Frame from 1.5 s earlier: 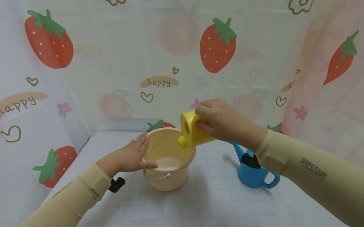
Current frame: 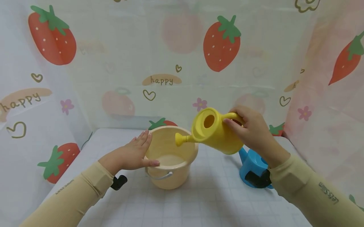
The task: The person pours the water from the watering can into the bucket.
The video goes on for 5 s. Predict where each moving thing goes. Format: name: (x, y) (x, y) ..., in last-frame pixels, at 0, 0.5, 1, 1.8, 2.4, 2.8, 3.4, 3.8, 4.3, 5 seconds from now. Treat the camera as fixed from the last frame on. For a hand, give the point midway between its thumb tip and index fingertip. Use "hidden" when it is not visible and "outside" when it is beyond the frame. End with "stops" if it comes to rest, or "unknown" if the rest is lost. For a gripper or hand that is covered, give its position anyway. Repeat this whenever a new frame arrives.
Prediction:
yellow watering can: (218, 131) (221, 134) (224, 135) (231, 141) (233, 146) (232, 148) (226, 153) (220, 155) (218, 157) (216, 158)
right hand: (220, 120) (229, 121) (235, 123) (243, 130) (245, 138) (243, 144) (235, 149) (229, 152) (227, 155) (222, 160)

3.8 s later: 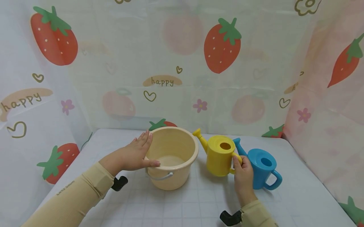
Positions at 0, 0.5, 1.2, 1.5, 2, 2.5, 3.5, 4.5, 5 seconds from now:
right hand: (229, 153) (226, 156) (222, 161) (221, 161) (223, 159) (227, 155) (251, 148) (273, 161) (269, 166)

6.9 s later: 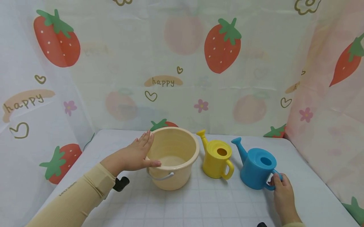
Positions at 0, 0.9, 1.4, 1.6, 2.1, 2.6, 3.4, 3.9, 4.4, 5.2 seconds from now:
blue watering can: (258, 169) (259, 168) (263, 161) (265, 157) (269, 149) (267, 140) (247, 133) (231, 134) (223, 137) (220, 141)
right hand: (266, 171) (265, 168) (269, 163) (273, 159) (278, 152) (279, 142) (260, 130) (246, 129) (237, 129) (231, 131)

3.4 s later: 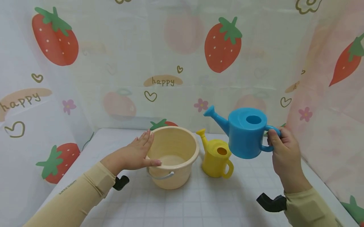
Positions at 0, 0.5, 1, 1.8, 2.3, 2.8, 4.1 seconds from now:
blue watering can: (247, 133) (232, 135) (224, 137) (221, 141) (222, 143) stops
right hand: (260, 130) (246, 129) (237, 129) (231, 131) stops

